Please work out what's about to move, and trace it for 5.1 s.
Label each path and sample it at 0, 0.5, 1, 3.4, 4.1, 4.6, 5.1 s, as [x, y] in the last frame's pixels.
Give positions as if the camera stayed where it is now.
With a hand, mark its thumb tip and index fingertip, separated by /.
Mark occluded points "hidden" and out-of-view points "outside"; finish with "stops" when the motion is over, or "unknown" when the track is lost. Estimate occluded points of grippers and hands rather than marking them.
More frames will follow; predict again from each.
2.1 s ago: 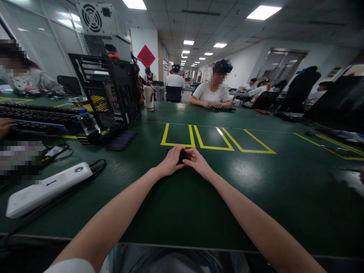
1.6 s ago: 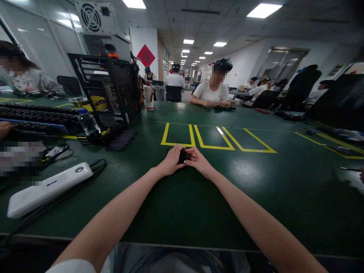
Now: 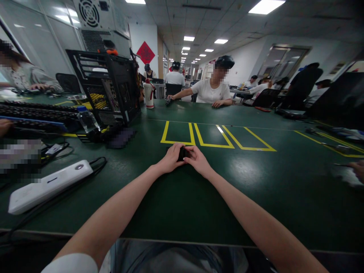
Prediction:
black computer mouse: [182, 153] [182, 153] [180, 152] [60, 204] [147, 170] [191, 150] [189, 154]
small dark mouse circuit board: hidden [188, 155] [192, 155] [261, 141] stops
left hand: [186, 162]/[187, 146] [184, 162]/[187, 146] [187, 158]/[183, 145] [73, 204]/[76, 189] [154, 177]/[153, 158] [194, 156]/[196, 142] [192, 164]/[196, 145]
right hand: [185, 159]/[186, 150] [185, 160]/[185, 150] [190, 159]/[191, 151] [262, 198]/[261, 194] [232, 184]/[229, 179] [195, 148]/[194, 145] [193, 155]/[192, 150]

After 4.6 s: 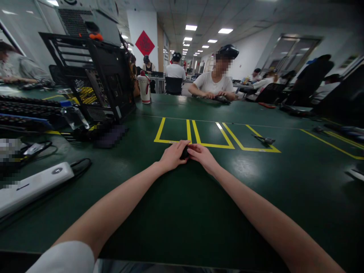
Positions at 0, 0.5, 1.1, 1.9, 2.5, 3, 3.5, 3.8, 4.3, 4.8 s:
left hand: [188, 158]/[191, 143] [185, 168]/[189, 147] [186, 167]/[188, 149] [185, 166]/[189, 148] [184, 165]/[188, 148] stops
right hand: [189, 149]/[188, 146] [186, 159]/[185, 152] [187, 158]/[185, 151] [186, 160]/[187, 153] [186, 162]/[187, 152] [185, 157]/[184, 149] stops

